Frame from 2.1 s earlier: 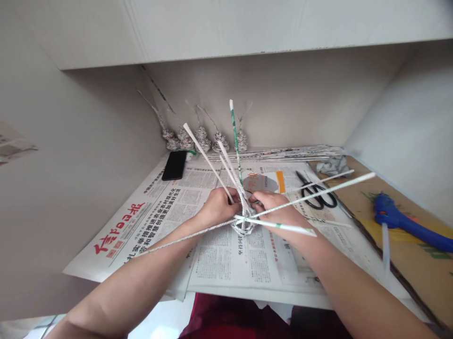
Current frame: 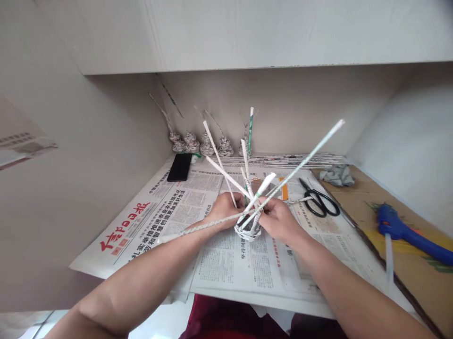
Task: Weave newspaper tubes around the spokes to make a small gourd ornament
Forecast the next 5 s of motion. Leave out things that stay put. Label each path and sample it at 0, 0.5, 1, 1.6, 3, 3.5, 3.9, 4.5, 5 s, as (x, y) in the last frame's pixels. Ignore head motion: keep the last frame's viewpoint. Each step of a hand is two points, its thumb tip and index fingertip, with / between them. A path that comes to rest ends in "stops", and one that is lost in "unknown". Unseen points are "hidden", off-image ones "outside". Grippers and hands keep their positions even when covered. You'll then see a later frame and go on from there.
left hand: (252, 211)/(245, 212) (252, 211)/(241, 212) (249, 206)/(241, 209) (250, 207)/(246, 210) (252, 207)/(255, 207) stops
right hand: (249, 212)/(253, 216) (247, 216)/(247, 210) (257, 199)/(251, 192) (251, 201)/(256, 204) (259, 192)/(267, 189) (258, 201)/(256, 194) (263, 208)/(259, 201) (261, 210)/(255, 205) (262, 209)/(256, 203)

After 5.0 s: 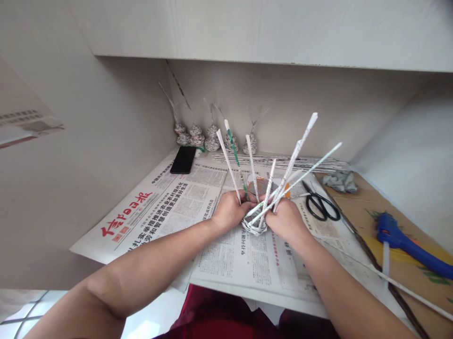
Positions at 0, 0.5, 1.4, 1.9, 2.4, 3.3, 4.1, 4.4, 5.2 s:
right hand: (264, 208)/(258, 202) (260, 206)/(255, 201) (261, 209)/(256, 206) (260, 210)/(253, 206) (262, 204)/(257, 201) (260, 201)/(257, 194) (264, 195)/(268, 196) (267, 197)/(264, 201) (266, 204)/(259, 200)

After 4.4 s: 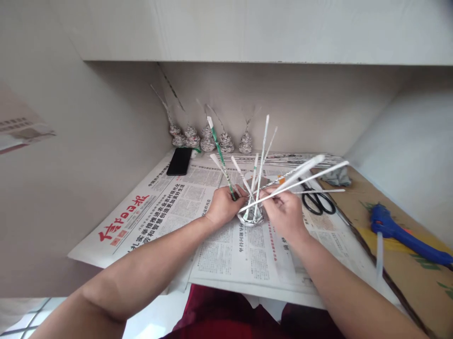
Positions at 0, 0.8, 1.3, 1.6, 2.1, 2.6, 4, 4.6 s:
right hand: (261, 194)/(259, 198) (261, 201)/(255, 197) (264, 203)/(256, 203) (263, 203)/(255, 200) (262, 203)/(254, 200) (263, 206)/(254, 195) (259, 206)/(256, 209) (263, 193)/(258, 189)

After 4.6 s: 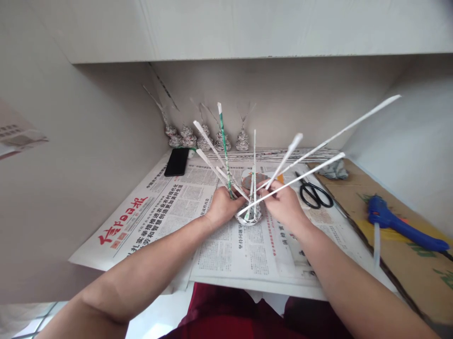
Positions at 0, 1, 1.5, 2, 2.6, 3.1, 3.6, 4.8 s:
woven newspaper gourd with long tube spokes: (249, 213) (247, 211) (238, 207) (238, 207) (240, 207) (241, 212) (247, 194) (244, 192)
left hand: (248, 198)/(250, 195) (242, 196)/(247, 194) (234, 192)/(243, 191) unknown
right hand: (261, 190)/(256, 186) (256, 206)/(250, 198) (250, 206)/(246, 202) (246, 202)/(249, 201) (253, 202)/(251, 202) (251, 205)/(249, 203) (250, 196)/(253, 198) (253, 198)/(252, 197)

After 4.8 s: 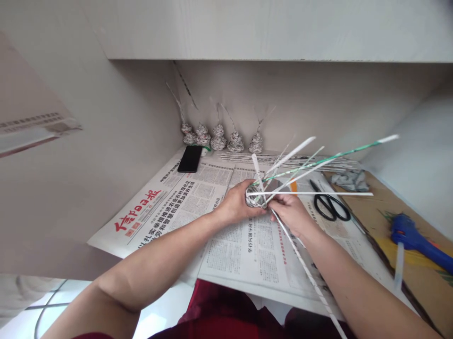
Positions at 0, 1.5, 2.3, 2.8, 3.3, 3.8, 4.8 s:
woven newspaper gourd with long tube spokes: (257, 195) (257, 204) (252, 211) (254, 209) (253, 210) (252, 210) (250, 211)
left hand: (267, 213)/(259, 182) (260, 184)/(264, 185) (256, 186)/(260, 195) (259, 201)/(261, 195) (257, 202)/(255, 197) (253, 202)/(253, 199) (251, 201)/(253, 198)
right hand: (266, 202)/(265, 201) (264, 198)/(268, 204) (260, 208)/(261, 209) (261, 206)/(259, 203) (260, 206)/(259, 198) (263, 203)/(261, 197) (262, 206)/(264, 209)

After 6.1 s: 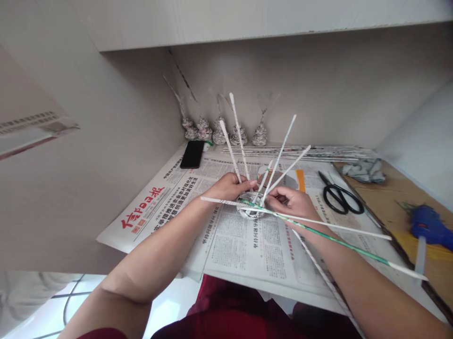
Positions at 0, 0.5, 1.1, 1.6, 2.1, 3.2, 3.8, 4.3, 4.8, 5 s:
woven newspaper gourd with long tube spokes: (251, 204) (252, 207) (256, 206) (255, 205) (257, 205) (255, 206) (262, 209) (266, 212) stops
left hand: (259, 184)/(258, 193) (257, 193)/(257, 192) (259, 191)/(257, 191) (259, 191)/(259, 186) (252, 197)/(260, 190) (258, 194)/(260, 191) (260, 198)/(264, 199) (265, 200)/(273, 201) (262, 201)/(266, 202) (262, 200)/(265, 204)
right hand: (266, 197)/(268, 202) (267, 199)/(269, 203) (272, 197)/(276, 202) (272, 195)/(275, 200) (272, 195)/(274, 199) (272, 193)/(273, 195) (270, 194)/(269, 195) (271, 191)/(272, 195) (265, 206)/(264, 197) (274, 197)/(268, 198)

